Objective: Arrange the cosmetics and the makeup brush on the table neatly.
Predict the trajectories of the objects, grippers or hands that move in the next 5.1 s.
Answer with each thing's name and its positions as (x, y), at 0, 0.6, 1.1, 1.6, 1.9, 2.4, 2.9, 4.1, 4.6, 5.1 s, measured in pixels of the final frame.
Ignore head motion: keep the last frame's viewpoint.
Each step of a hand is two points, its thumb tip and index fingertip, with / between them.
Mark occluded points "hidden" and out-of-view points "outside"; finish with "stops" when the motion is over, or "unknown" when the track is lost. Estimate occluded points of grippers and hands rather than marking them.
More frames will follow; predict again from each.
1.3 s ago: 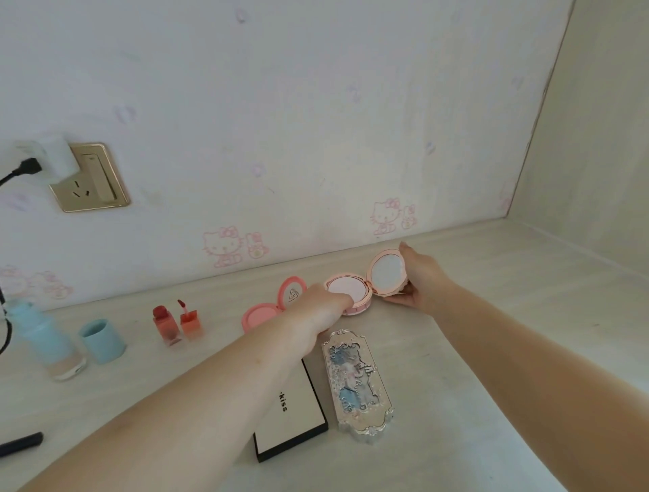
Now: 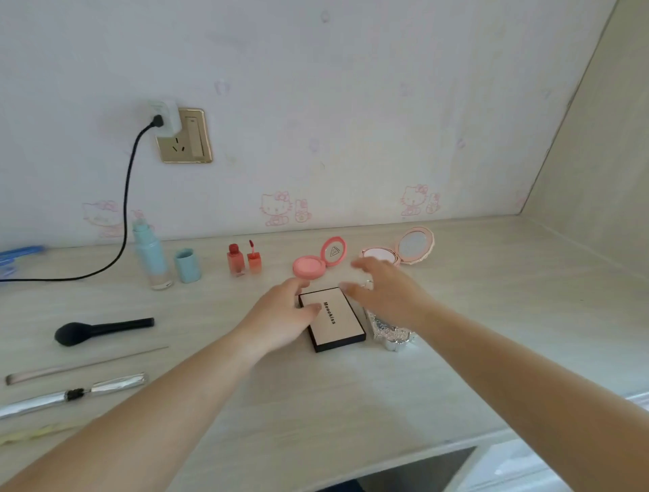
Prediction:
black rectangular contour palette: (333, 318) (305, 299) (255, 299) (261, 297) (268, 308) (265, 312) (267, 316) stops
ornate silver eyeshadow palette: (389, 329) (389, 329) (389, 329) (389, 329) (389, 329) (389, 329) (389, 329) (380, 304) (387, 285) (392, 298)
left hand: (318, 302)/(310, 277) (290, 311)/(290, 269) (249, 280)/(280, 285) (221, 288)/(247, 289) (218, 298)/(233, 296) (215, 300)/(205, 283) (222, 303)/(221, 288) (375, 309)/(353, 282) (383, 283)/(410, 292) (373, 282)/(403, 293)
right hand: (339, 281)/(350, 260) (300, 312)/(321, 285) (248, 300)/(259, 288) (293, 266)/(279, 276) (312, 298)/(292, 294) (304, 298)/(285, 284) (296, 295)/(313, 313) (363, 319)/(388, 282) (378, 297)/(389, 270) (400, 278)/(394, 272)

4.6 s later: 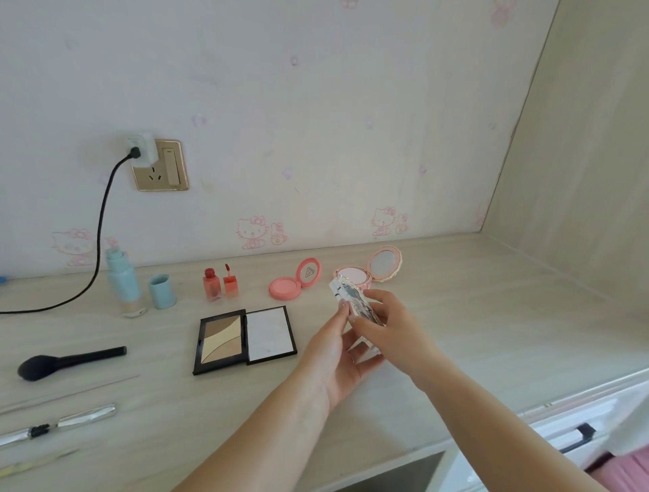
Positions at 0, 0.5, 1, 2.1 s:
ornate silver eyeshadow palette: (356, 302) (362, 314) (367, 317) (354, 327)
left hand: (353, 300)/(379, 308) (345, 300)/(373, 309) (341, 319)/(354, 311) (321, 326)/(324, 312)
right hand: (349, 314)/(359, 288) (369, 295)/(364, 290) (390, 303)/(372, 306) (371, 296)/(367, 306)

